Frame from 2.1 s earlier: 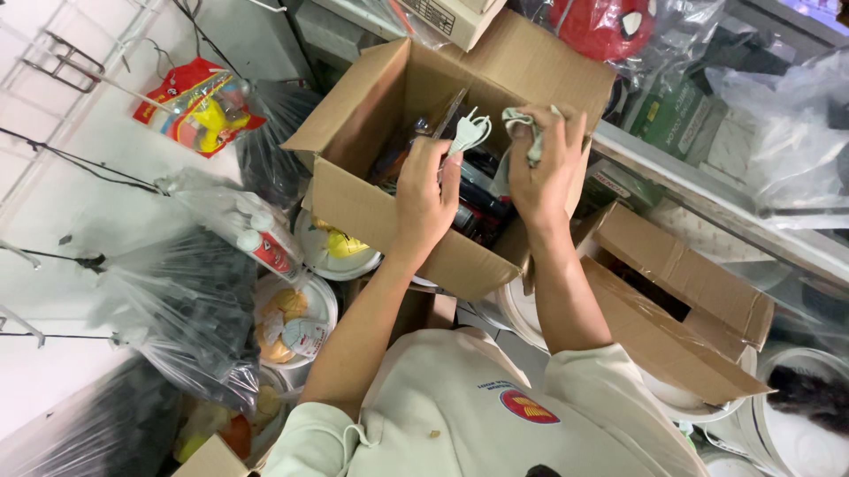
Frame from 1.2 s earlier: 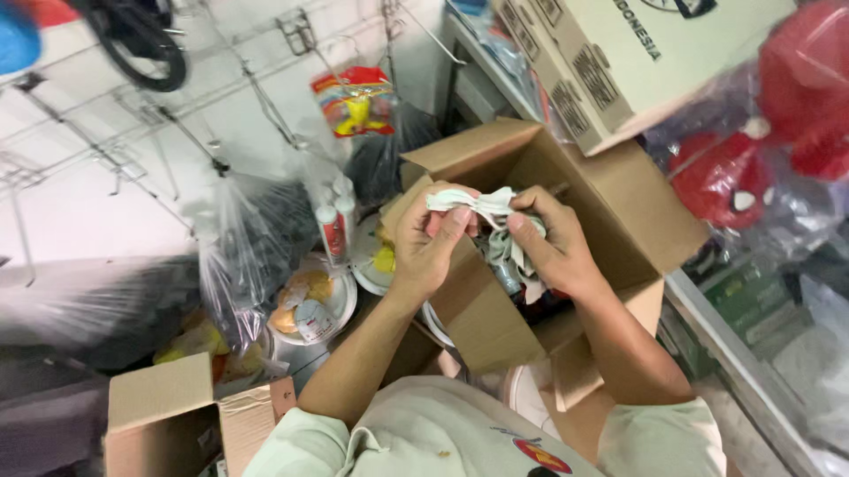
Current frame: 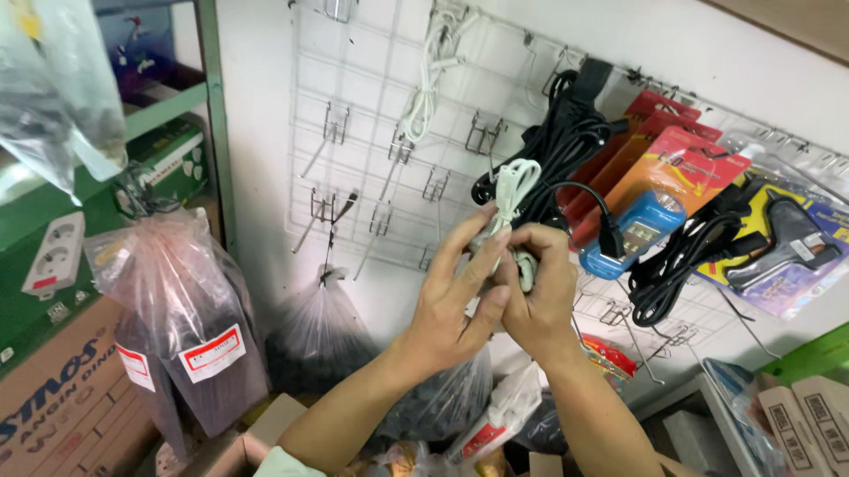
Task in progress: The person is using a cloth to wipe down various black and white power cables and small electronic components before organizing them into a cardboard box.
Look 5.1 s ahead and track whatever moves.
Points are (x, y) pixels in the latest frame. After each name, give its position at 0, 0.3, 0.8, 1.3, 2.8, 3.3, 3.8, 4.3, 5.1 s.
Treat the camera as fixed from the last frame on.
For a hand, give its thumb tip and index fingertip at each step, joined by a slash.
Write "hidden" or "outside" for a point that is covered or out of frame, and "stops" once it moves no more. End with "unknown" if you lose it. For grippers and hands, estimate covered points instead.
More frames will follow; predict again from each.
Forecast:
pale green cloth: (524, 269) (494, 167) (510, 214) (527, 265) outside outside outside outside outside
bundled white power cable: (511, 199) (479, 85) (455, 36) (430, 69) hidden hidden hidden hidden hidden
left hand: (503, 286)/(498, 227) (467, 182)/(466, 122) (447, 119)/(450, 68) (519, 369)/(511, 273) outside outside outside outside outside
right hand: (503, 251)/(519, 237) (476, 146)/(493, 125) (444, 108)/(459, 77) (539, 285)/(533, 243) outside outside outside outside outside

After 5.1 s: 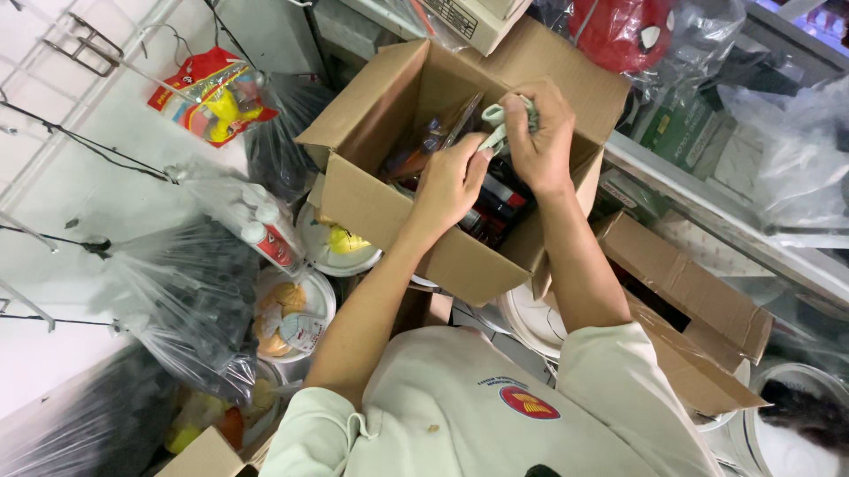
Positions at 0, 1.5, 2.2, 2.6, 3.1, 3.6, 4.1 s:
pale green cloth: (515, 114) (509, 134) (533, 123) (551, 117) (514, 143) stops
bundled white power cable: (494, 133) (480, 134) (481, 138) (480, 134) (482, 151) stops
left hand: (487, 151)/(487, 141) (478, 143)/(480, 127) (478, 146)/(479, 133) (478, 139)/(481, 129) (471, 144)/(473, 173) (475, 146)/(472, 175) (474, 142)/(484, 149)
right hand: (509, 96)/(509, 96) (500, 120)/(507, 108) (511, 108)/(518, 103) (532, 102)/(538, 96) (491, 140)/(494, 130) (503, 129)/(510, 121) (494, 129)/(500, 117)

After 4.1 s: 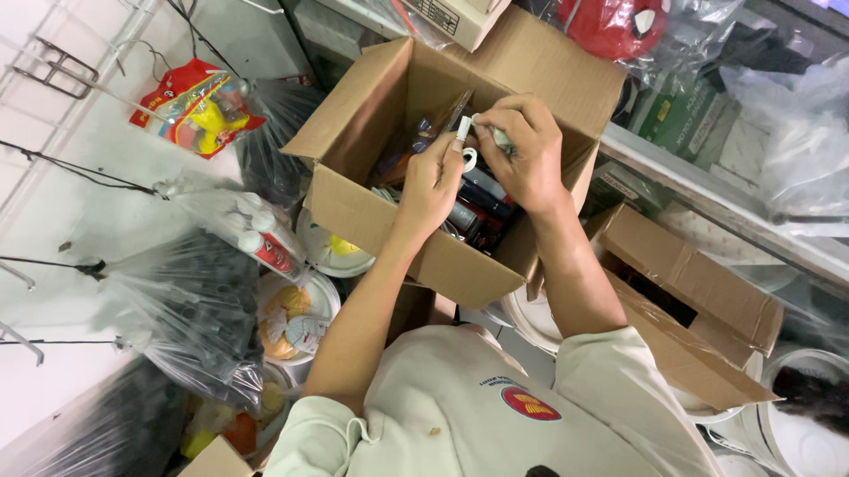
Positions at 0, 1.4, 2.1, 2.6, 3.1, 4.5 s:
pale green cloth: (497, 136) (495, 132) (509, 123) (468, 163) stops
bundled white power cable: (466, 148) (460, 139) (474, 133) (421, 126) (417, 124) (421, 119)
left hand: (457, 143)/(469, 148) (450, 138)/(458, 161) (472, 162)/(483, 127) (423, 128)/(417, 113) (439, 128)/(441, 129) (441, 142)/(439, 128)
right hand: (477, 128)/(482, 116) (484, 120)/(488, 110) (497, 115)/(501, 100) (443, 174)/(460, 138) (467, 152)/(466, 126) (461, 162)/(462, 143)

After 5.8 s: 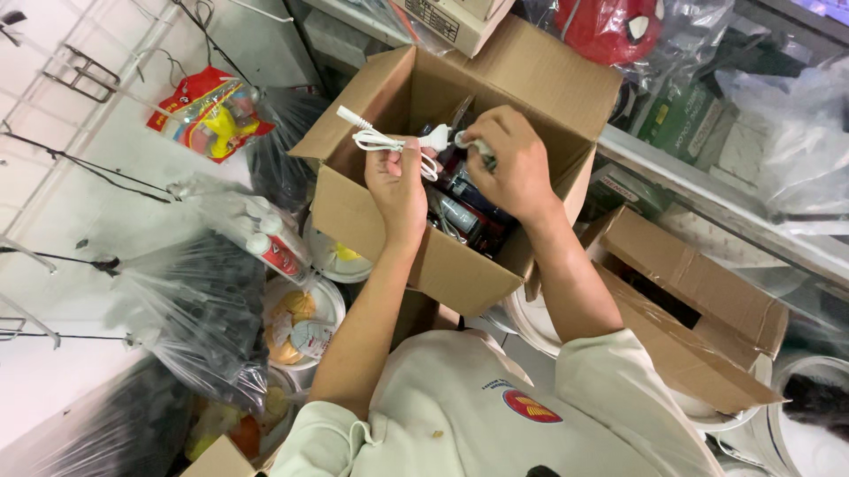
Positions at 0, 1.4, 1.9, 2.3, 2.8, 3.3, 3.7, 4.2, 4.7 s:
pale green cloth: (478, 148) (486, 157) (472, 157) (483, 178) (466, 158) (500, 155) (466, 173) (460, 218) (304, 279)
bundled white power cable: (393, 143) (405, 152) (429, 180) (441, 192) (398, 157) (417, 170) (402, 145) (369, 189) (202, 270)
left hand: (414, 143)/(411, 147) (436, 149)/(441, 156) (448, 165)/(446, 158) (459, 171)/(452, 169) (420, 144)/(427, 155) (435, 155)/(440, 163) (430, 151)/(435, 137) (397, 188)/(401, 159) (238, 276)/(178, 212)
right hand: (474, 148)/(470, 134) (473, 161)/(466, 144) (464, 159)/(462, 145) (483, 170)/(479, 167) (460, 161)/(459, 144) (474, 150)/(482, 131) (443, 172)/(447, 156) (433, 218)/(439, 195) (279, 272)/(227, 266)

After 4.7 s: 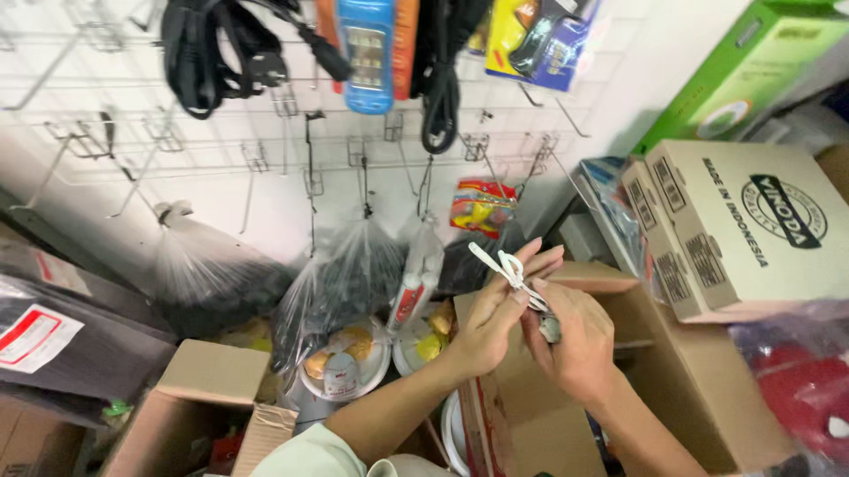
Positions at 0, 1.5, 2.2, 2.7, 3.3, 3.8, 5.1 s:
pale green cloth: (548, 326) outside (291, 179) (568, 298) hidden hidden (641, 366)
bundled white power cable: (511, 272) outside hidden hidden hidden hidden hidden
left hand: (526, 291)/(535, 243) outside (268, 257)/(311, 166) (546, 291)/(563, 273) (583, 330)/(591, 322) (584, 328)/(593, 319) (614, 362)/(624, 346)
right hand: (527, 309)/(538, 282) outside (271, 217)/(280, 169) (562, 286)/(566, 278) (592, 377)/(593, 366) (541, 389)/(535, 381) (635, 370)/(656, 361)

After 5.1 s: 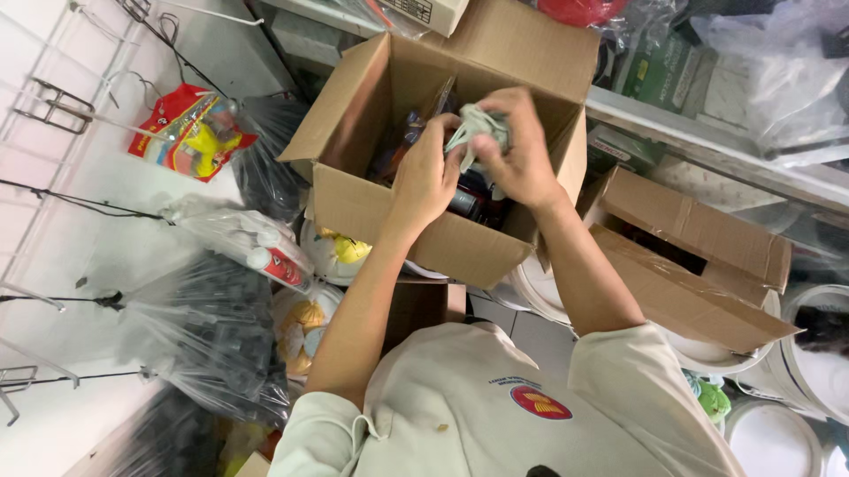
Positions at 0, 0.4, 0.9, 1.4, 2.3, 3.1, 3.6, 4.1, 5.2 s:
pale green cloth: (483, 130) (485, 135) (478, 146) (484, 150) (489, 144) (494, 153) (478, 147) (466, 152) (482, 153)
left hand: (463, 145)/(456, 121) (460, 140)/(458, 126) (462, 151)/(457, 137) (467, 150)/(464, 143) (470, 153)/(466, 154) (454, 142)/(455, 135) (458, 145)/(456, 135) (450, 144)/(450, 131) (453, 146)/(451, 141)
right hand: (482, 140)/(487, 111) (492, 119)/(489, 102) (469, 150)/(464, 126) (474, 150)/(474, 130) (483, 130)/(485, 119) (493, 142)/(488, 124) (472, 155)/(468, 133) (465, 159)/(457, 133) (472, 147)/(469, 134)

